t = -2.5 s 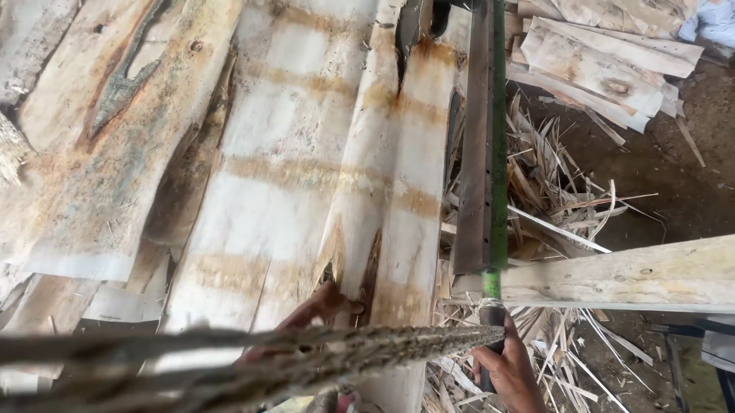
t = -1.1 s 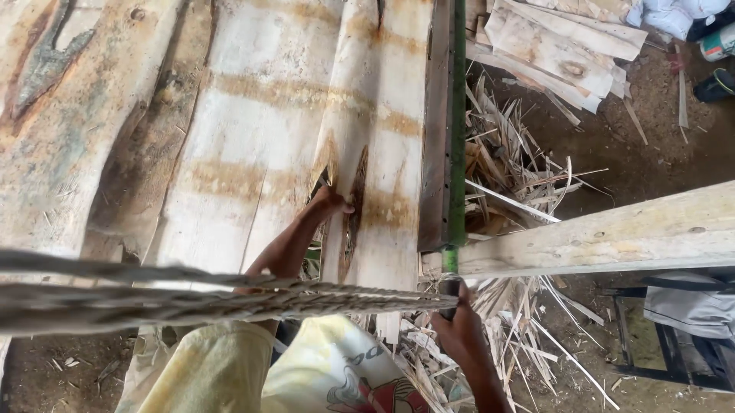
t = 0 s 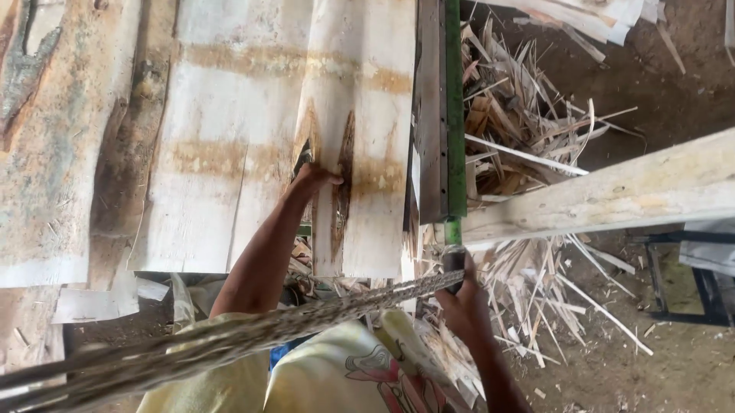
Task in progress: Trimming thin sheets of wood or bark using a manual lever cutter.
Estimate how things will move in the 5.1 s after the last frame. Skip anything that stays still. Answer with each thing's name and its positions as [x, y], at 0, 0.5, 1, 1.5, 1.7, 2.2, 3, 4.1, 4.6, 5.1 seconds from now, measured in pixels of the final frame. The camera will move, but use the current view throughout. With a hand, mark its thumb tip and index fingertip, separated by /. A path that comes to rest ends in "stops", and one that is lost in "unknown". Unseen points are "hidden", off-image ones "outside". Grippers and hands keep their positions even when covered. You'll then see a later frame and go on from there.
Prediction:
green cutter lever with blade and black handle: [448, 132] [465, 123] [463, 125] [463, 125] [463, 125] [463, 125] [463, 125] [463, 125] [463, 125] [459, 112]
wide pale veneer sheet with brown bands: [239, 109] [243, 111] [239, 109] [246, 117] [259, 128] [261, 129] [277, 122] [308, 128] [317, 130] [317, 116]
narrow veneer sheet with dark splits: [362, 98] [368, 116] [366, 113] [369, 127] [377, 137] [383, 137] [388, 143] [405, 148] [411, 144] [403, 123]
left hand: [342, 182]/[331, 177] [323, 220]/[315, 216] [215, 225]/[165, 215] [193, 209]/[169, 217] [184, 208]/[170, 221] [178, 202]/[193, 204] [186, 203]/[202, 203] [247, 214]/[247, 208] [255, 211]/[259, 205] [260, 180]/[267, 181]
right hand: [438, 290]/[467, 249] [449, 280]/[465, 249] [408, 273]/[409, 266] [414, 286]/[412, 276] [425, 296]/[427, 284] [440, 296]/[439, 283] [451, 303]/[454, 302] [454, 299]/[457, 304] [485, 270]/[468, 265] [447, 290]/[459, 252]

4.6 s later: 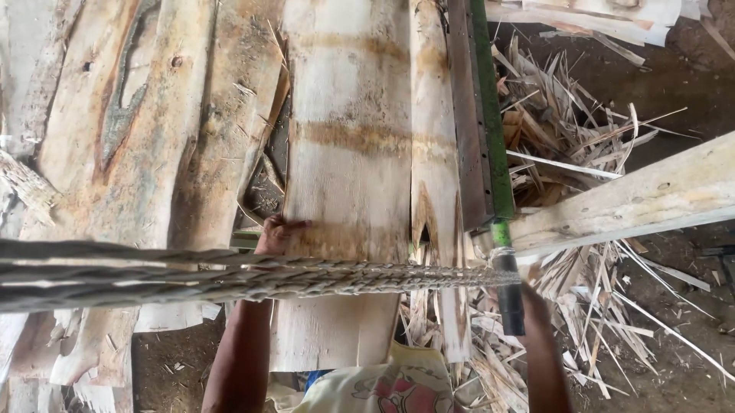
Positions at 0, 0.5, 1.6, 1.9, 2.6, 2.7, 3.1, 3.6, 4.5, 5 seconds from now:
green cutter lever with blade and black handle: [490, 138] [478, 125] [451, 128] [453, 120] [483, 138] stops
wide pale veneer sheet with brown bands: [349, 155] [348, 143] [359, 130] [352, 138] [357, 156] [357, 156] [353, 147] [345, 145] [270, 185] [270, 185]
narrow veneer sheet with dark splits: [436, 161] [428, 143] [425, 124] [425, 130] hidden hidden hidden hidden [511, 223] [455, 254]
left hand: [296, 233]/[299, 227] [299, 204]/[305, 204] [314, 177]/[311, 177] [304, 197]/[314, 196] [311, 213]/[293, 198] [343, 211]/[326, 188] [437, 206]/[413, 181] [351, 223]/[317, 208] [210, 303]/[180, 296] [433, 288]/[434, 288]
right hand: [521, 277]/[503, 275] [483, 294]/[491, 258] [445, 295]/[463, 268] [463, 283]/[477, 254] [474, 275]/[474, 268] [468, 274]/[467, 268] [405, 290]/[408, 285] [438, 287]/[439, 291] [527, 307]/[532, 297] [492, 320]/[487, 303]

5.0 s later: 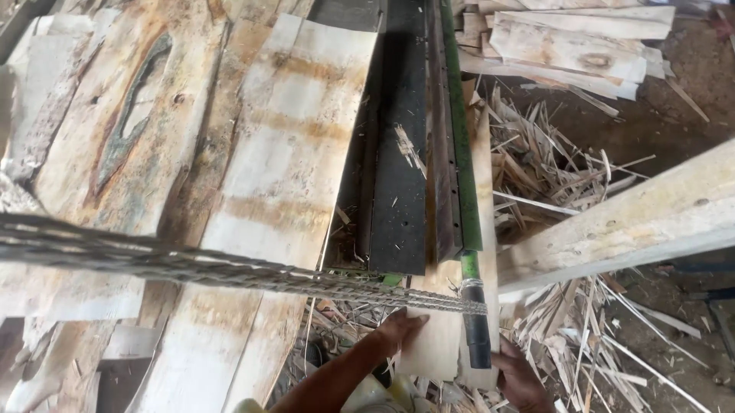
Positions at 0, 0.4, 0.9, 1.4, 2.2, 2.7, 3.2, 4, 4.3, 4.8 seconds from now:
wide pale veneer sheet with brown bands: [273, 212] [273, 212] [265, 216] [267, 210] [218, 216] stops
narrow veneer sheet with dark splits: [448, 281] [434, 283] [425, 286] [450, 260] [445, 122] [319, 122] [359, 155] [368, 174] [380, 158] [366, 166]
left hand: [425, 314]/[427, 314] [412, 340]/[412, 339] [192, 291]/[159, 292] [179, 290]/[174, 292] [266, 241]/[276, 226] [280, 222]/[312, 219] [362, 287]/[370, 283] [335, 304]/[329, 287] [364, 288]/[365, 266] [339, 277]/[351, 281]
right hand: [483, 346]/[479, 330] [477, 310]/[469, 317] [468, 306]/[465, 296] [473, 289]/[477, 281] [410, 127]/[420, 114] [416, 184]/[410, 161] [500, 314]/[485, 304] [395, 315]/[405, 293] [394, 306]/[401, 279] [340, 317]/[350, 290]

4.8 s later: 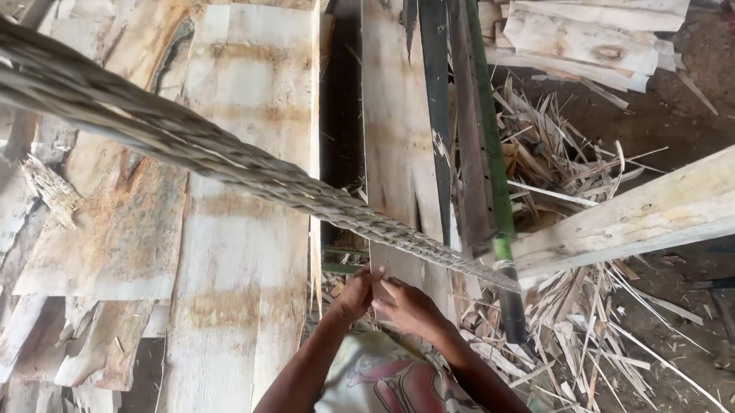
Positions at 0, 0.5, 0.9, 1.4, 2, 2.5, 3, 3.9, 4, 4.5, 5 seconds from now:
green cutter lever with blade and black handle: [489, 149] [489, 149] [489, 149] [505, 153] [503, 163] [503, 165] [503, 149] stops
narrow veneer sheet with dark splits: [402, 155] [414, 160] [415, 158] [419, 157] [424, 163] [427, 163] [430, 158] [411, 163] [413, 158] [409, 145] [370, 158]
left hand: [378, 263]/[388, 268] [381, 284]/[386, 285] [379, 290]/[381, 285] [385, 294]/[386, 291] [386, 284]/[372, 262] [378, 278]/[373, 263] [381, 284]/[380, 274] [375, 298]/[363, 280] [376, 295]/[367, 283] [343, 276]/[343, 267] [255, 327]/[251, 299]
right hand: [380, 302]/[389, 277] [473, 311]/[466, 304] [499, 310]/[489, 302] [522, 300]/[513, 297] [507, 304]/[511, 302] [507, 302]/[510, 304] [470, 282]/[464, 275] [460, 255]/[456, 258] [461, 255]/[457, 257] [454, 251]/[452, 245] [409, 190]/[412, 192]

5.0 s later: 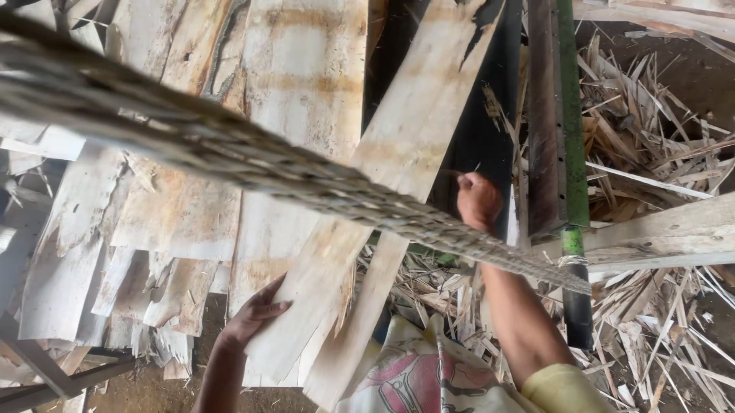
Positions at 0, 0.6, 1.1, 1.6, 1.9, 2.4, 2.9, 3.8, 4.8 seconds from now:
green cutter lever with blade and black handle: [566, 138] [566, 138] [566, 138] [566, 138] [566, 138] [566, 138] [628, 131] [677, 143] [630, 144]
narrow veneer sheet with dark splits: [396, 166] [365, 206] [384, 186] [327, 208] [327, 208] [382, 185] [381, 183] [343, 118] [311, 135]
left hand: [289, 303]/[290, 274] [266, 349]/[266, 318] [288, 299]/[291, 276] [177, 246]/[179, 232] [357, 263]/[373, 262] [385, 239]/[393, 234] [339, 232]/[337, 222] [318, 146]/[311, 139] [288, 143]/[285, 136]
right hand: [459, 177]/[462, 179] [475, 177]/[467, 182] [405, 249]/[413, 237] [356, 288]/[351, 285] [430, 298]/[423, 290] [624, 319]/[597, 301] [596, 319]/[610, 282] [647, 307]/[643, 297] [560, 314]/[570, 305]

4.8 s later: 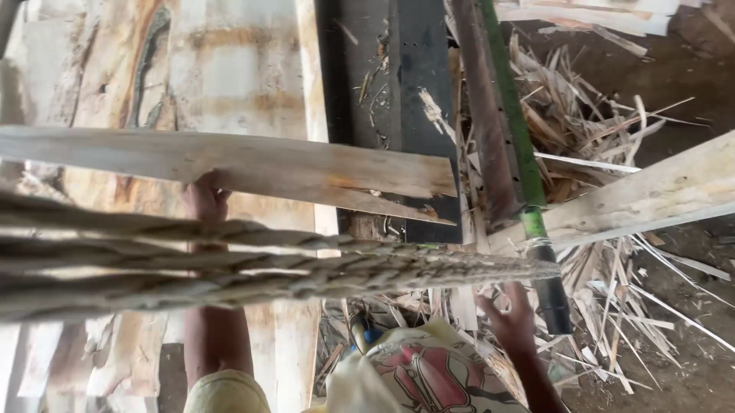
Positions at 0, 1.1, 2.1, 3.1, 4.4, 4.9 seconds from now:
green cutter lever with blade and black handle: [513, 132] [513, 132] [513, 132] [491, 124] [495, 112] [464, 121]
narrow veneer sheet with dark splits: [224, 164] [414, 146] [429, 151] [426, 136] [417, 106] [418, 96]
left hand: [210, 172]/[205, 167] [363, 242]/[367, 243] [425, 231]/[414, 207] [407, 240]/[403, 235] [395, 183]/[388, 175] [396, 184]/[392, 175]
right hand: [491, 290]/[499, 280] [448, 269]/[439, 271] [422, 289]/[425, 269] [521, 287]/[516, 260] [519, 268]/[527, 235] [475, 280]/[483, 265]

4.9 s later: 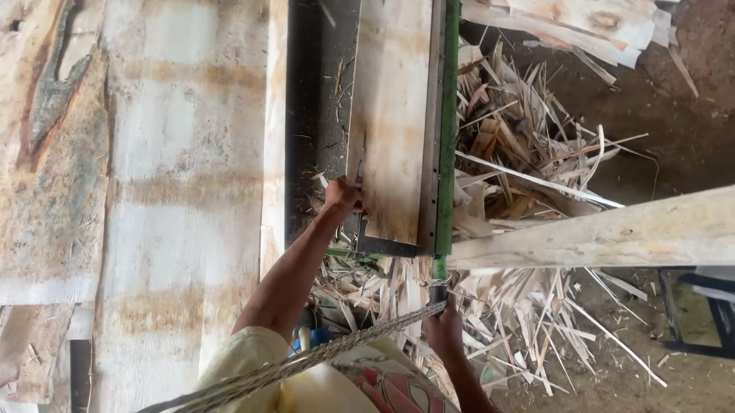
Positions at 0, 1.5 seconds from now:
green cutter lever with blade and black handle: [442, 143] [475, 182]
narrow veneer sheet with dark splits: [390, 120] [360, 191]
left hand: [362, 195]/[360, 185] [323, 303]/[326, 285]
right hand: [428, 312]/[438, 296] [429, 289]/[428, 290]

